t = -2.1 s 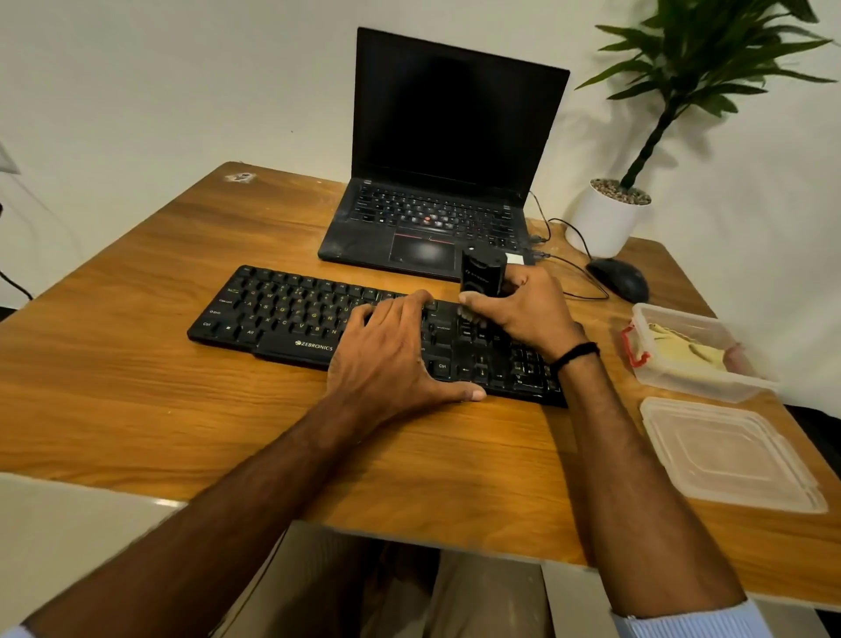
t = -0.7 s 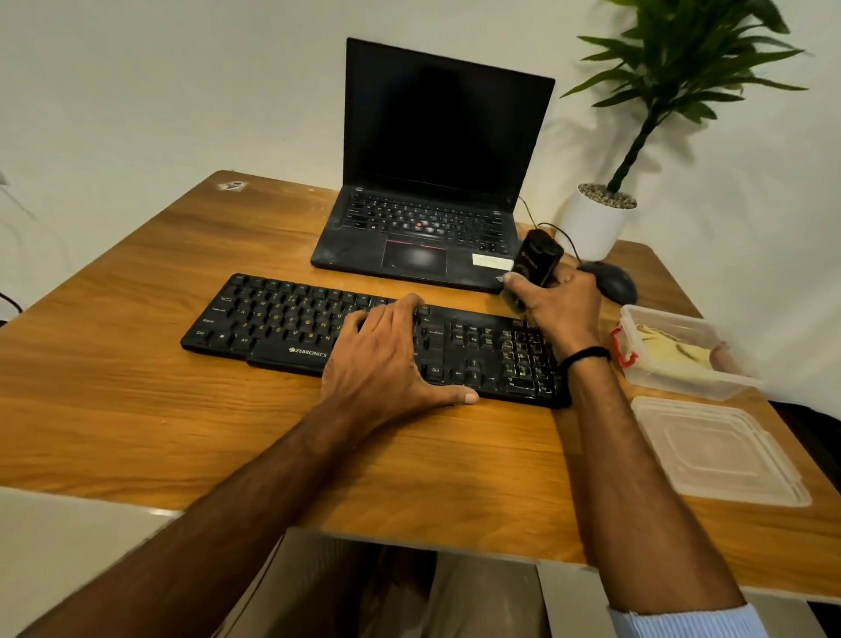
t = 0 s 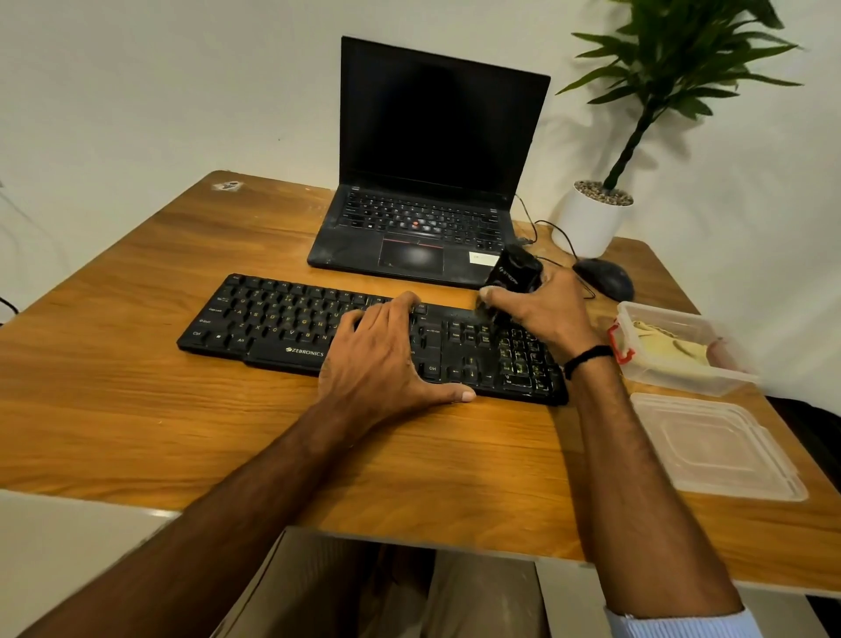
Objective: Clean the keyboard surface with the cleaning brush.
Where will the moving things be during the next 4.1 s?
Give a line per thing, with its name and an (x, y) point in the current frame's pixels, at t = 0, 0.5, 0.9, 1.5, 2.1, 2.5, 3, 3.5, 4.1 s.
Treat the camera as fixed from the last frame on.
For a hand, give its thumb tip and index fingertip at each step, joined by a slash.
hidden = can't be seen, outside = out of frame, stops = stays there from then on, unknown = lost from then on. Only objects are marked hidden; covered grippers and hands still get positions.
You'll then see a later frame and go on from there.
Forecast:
black cleaning brush: (510, 280) (481, 285) (483, 293) (518, 312) (527, 318) (511, 339) (506, 352) (517, 360) (537, 364)
black external keyboard: (369, 334) (368, 334) (371, 335) (362, 339) (335, 343) (333, 342) stops
left hand: (475, 392)/(416, 301) (476, 392)/(416, 299) (476, 391)/(414, 300) (469, 396)/(410, 306) (493, 411)/(443, 320) stops
right hand: (483, 296)/(501, 284) (457, 304)/(472, 288) (465, 312)/(476, 289) (499, 319)/(511, 308) (502, 327)/(514, 317) (484, 354)/(500, 332) (486, 375)/(490, 343) (492, 380)/(503, 354) (512, 381)/(523, 358)

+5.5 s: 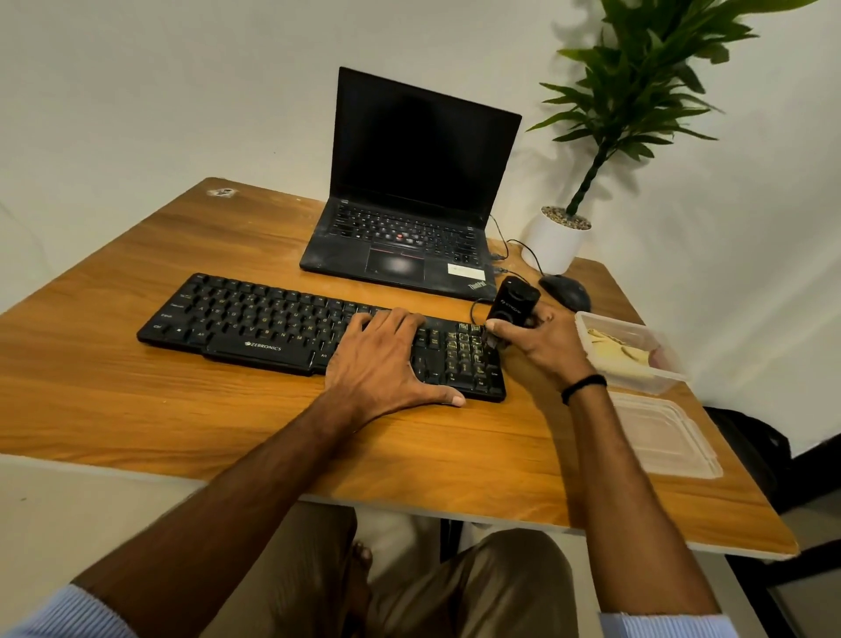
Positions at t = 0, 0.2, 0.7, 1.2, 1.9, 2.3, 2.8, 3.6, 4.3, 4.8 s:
black cleaning brush: (510, 308) (510, 323) (508, 307) (508, 302) (520, 306) (517, 304) (516, 303) (471, 296) (479, 288) (482, 291)
left hand: (466, 399)/(421, 320) (465, 398)/(422, 318) (464, 397)/(421, 320) (464, 396)/(422, 319) (463, 397)/(421, 319) (463, 394)/(421, 320) (465, 397)/(421, 321) (465, 394)/(421, 321) (466, 395)/(413, 285) (466, 394)/(416, 286)
right hand: (489, 329)/(499, 312) (497, 348)/(494, 328) (491, 330)/(492, 313) (494, 319)/(497, 305) (500, 321)/(507, 310) (499, 320)/(504, 309) (495, 318)/(504, 309) (452, 316)/(463, 306) (459, 299)/(473, 291) (462, 305)/(474, 300)

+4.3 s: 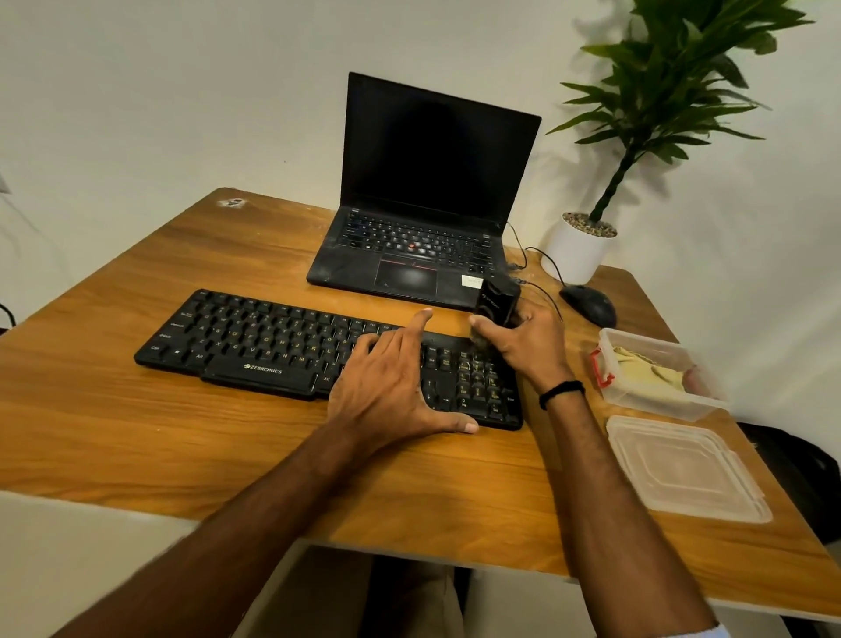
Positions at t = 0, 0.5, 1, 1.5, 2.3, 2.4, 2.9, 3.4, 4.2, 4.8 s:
black cleaning brush: (494, 305) (497, 308) (518, 311) (490, 322) (497, 323) (516, 312) (517, 311) (522, 310) (517, 315) (531, 320)
right hand: (473, 317)/(488, 308) (476, 324)/(489, 318) (498, 322)/(512, 309) (471, 339)/(485, 326) (476, 335)/(490, 326) (492, 326)/(508, 314) (496, 321)/(509, 313) (501, 322)/(512, 316) (494, 331)/(508, 318) (505, 339)/(515, 317)

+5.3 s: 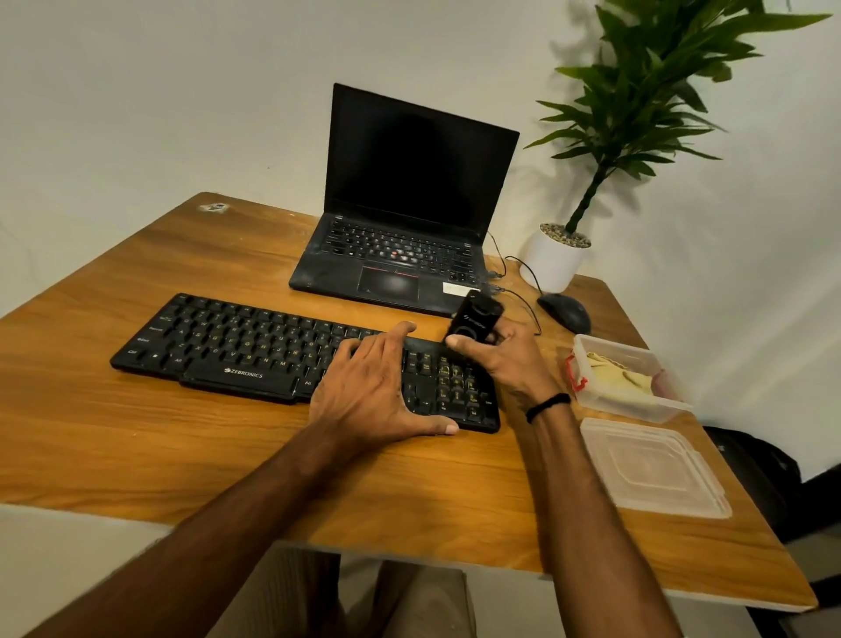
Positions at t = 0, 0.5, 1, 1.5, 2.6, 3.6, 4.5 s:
black cleaning brush: (473, 322) (460, 328) (470, 315) (458, 326) (478, 335) (457, 348) (457, 326)
right hand: (452, 343)/(462, 326) (438, 349)/(442, 324) (450, 337)/(451, 314) (443, 352)/(441, 326) (468, 362)/(460, 337) (444, 376)/(434, 348) (437, 352)/(445, 331)

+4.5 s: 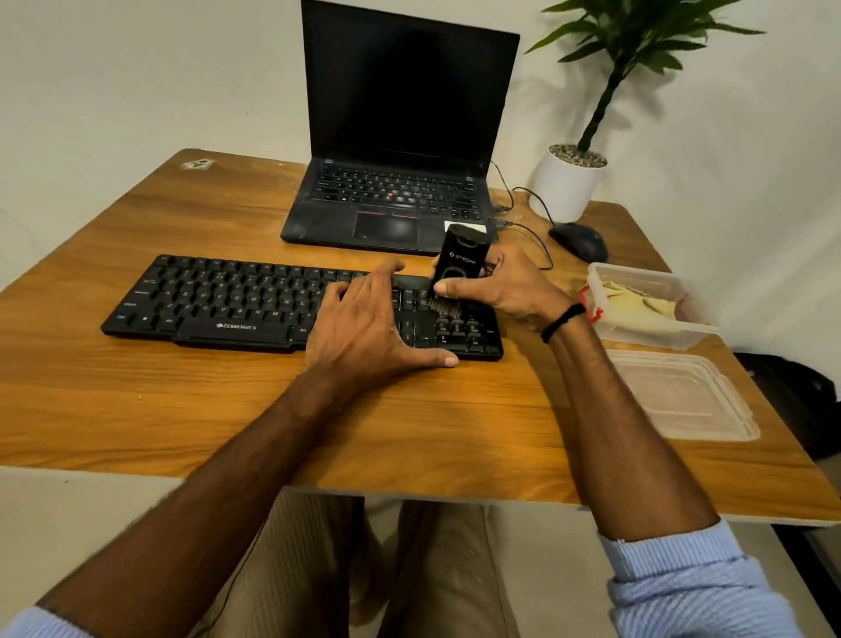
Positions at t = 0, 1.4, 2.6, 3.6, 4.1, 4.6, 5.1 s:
black cleaning brush: (459, 263) (453, 289) (438, 262) (505, 299) (508, 266) (461, 247) (435, 247)
black external keyboard: (302, 306) (279, 313) (270, 308) (286, 306) (286, 305) (281, 303) (276, 304)
right hand: (438, 292)/(446, 270) (429, 298)/(450, 298) (414, 275)/(434, 278) (476, 303)/(500, 298) (480, 273)/(501, 266) (435, 260)/(456, 255) (412, 265)/(433, 260)

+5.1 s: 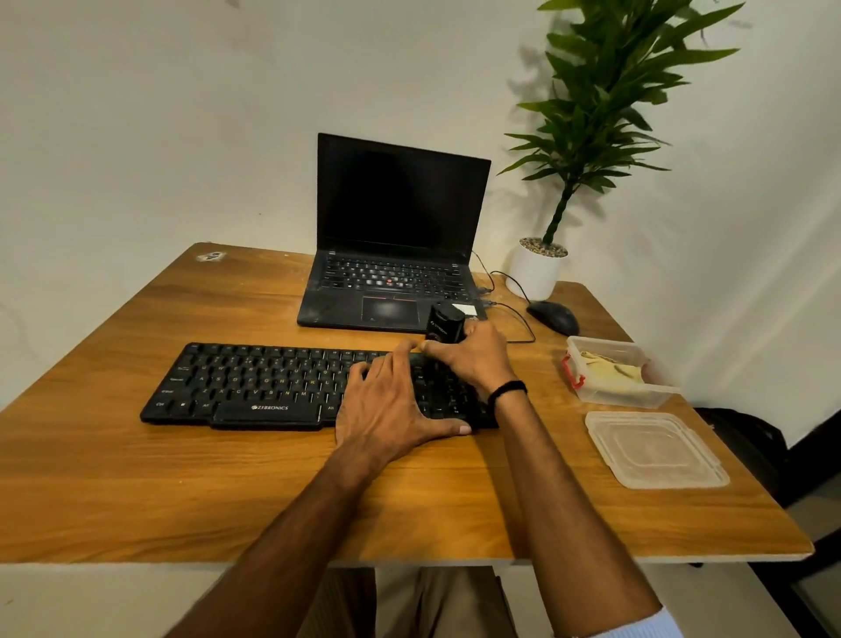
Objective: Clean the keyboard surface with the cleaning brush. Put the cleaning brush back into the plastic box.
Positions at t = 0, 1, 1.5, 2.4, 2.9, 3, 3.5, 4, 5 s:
black cleaning brush: (443, 329) (487, 353) (513, 367) (560, 449) (511, 468) (514, 460) (526, 432) (507, 432) (500, 437)
black external keyboard: (319, 385) (325, 388) (326, 389) (337, 387) stops
left hand: (473, 423)/(412, 339) (473, 427)/(411, 340) (473, 428)/(410, 341) (520, 421)/(518, 451) (513, 421)/(471, 383) (499, 402)/(467, 375) (456, 397)/(441, 376) (481, 416)/(482, 403) (472, 418)/(471, 407)
right hand: (425, 345)/(441, 340) (462, 363)/(478, 362) (488, 380)/(505, 366) (547, 431)/(569, 421) (506, 449)/(498, 443) (515, 437)/(499, 444) (526, 408)/(517, 408) (513, 409)/(497, 412) (502, 417)/(487, 409)

